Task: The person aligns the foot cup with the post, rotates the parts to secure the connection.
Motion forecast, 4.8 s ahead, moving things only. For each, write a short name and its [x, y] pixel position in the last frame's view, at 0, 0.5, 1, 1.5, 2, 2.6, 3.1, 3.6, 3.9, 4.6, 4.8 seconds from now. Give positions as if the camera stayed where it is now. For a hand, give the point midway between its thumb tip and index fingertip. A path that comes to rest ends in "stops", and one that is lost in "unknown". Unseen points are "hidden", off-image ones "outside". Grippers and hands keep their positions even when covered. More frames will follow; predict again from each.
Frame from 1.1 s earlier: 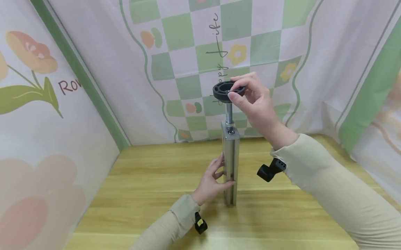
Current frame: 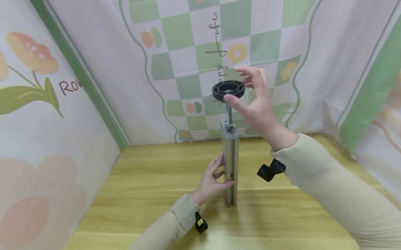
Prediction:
right hand: [237, 80] [239, 78] [240, 84] [241, 85] [242, 87] [238, 94] [234, 96] [242, 78] [239, 78] [234, 79] [237, 83]

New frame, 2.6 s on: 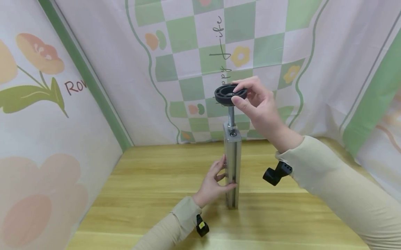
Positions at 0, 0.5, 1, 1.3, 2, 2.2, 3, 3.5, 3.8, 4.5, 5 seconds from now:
right hand: [241, 96] [237, 98] [246, 81] [243, 81] [238, 82] [241, 85] [242, 89] [242, 96] [239, 99] [235, 99] [247, 80]

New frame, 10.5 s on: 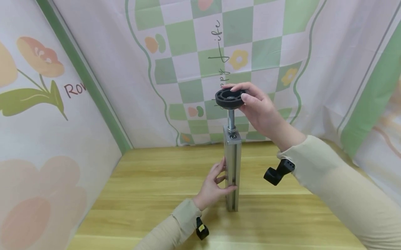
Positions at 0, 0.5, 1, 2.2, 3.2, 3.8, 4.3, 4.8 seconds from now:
right hand: [244, 93] [244, 98] [237, 101] [243, 83] [238, 86] [239, 90] [240, 91] [239, 94]

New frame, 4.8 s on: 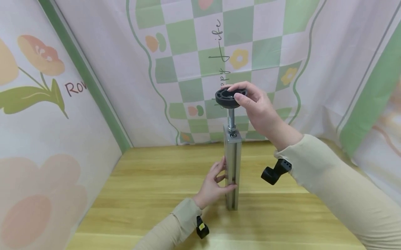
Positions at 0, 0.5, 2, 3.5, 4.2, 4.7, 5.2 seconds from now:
right hand: [239, 93] [234, 95] [238, 84] [241, 92] [240, 93] [238, 94] [239, 85]

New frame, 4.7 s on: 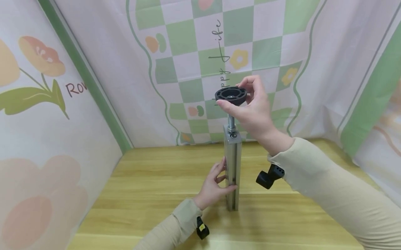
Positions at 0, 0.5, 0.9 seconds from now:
right hand: [237, 95] [239, 86] [238, 81]

